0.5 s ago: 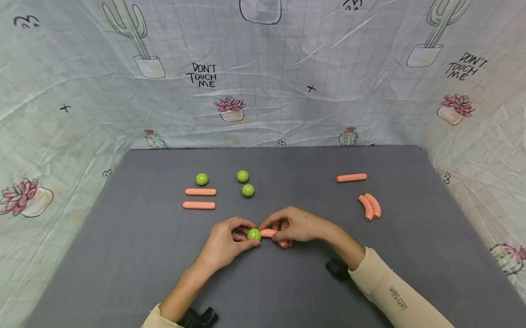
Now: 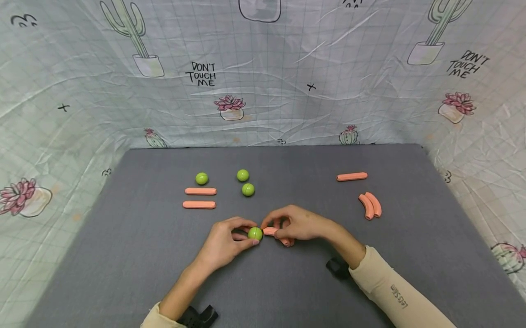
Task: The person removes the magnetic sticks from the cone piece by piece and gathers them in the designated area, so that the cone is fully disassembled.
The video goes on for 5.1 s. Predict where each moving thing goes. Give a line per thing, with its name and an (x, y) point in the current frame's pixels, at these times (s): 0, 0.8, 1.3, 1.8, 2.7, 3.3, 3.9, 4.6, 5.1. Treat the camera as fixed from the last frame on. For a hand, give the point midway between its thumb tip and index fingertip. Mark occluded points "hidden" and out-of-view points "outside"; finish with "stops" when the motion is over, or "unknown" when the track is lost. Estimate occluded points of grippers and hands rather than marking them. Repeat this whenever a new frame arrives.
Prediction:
curved pink magnetic stick: (278, 234) (285, 219) (299, 217) (313, 210) (340, 205) (348, 205) (355, 201) (353, 203) (354, 205)
right hand: (266, 234) (276, 222) (291, 222) (306, 214) (332, 209) (341, 209) (349, 204) (348, 206) (347, 208)

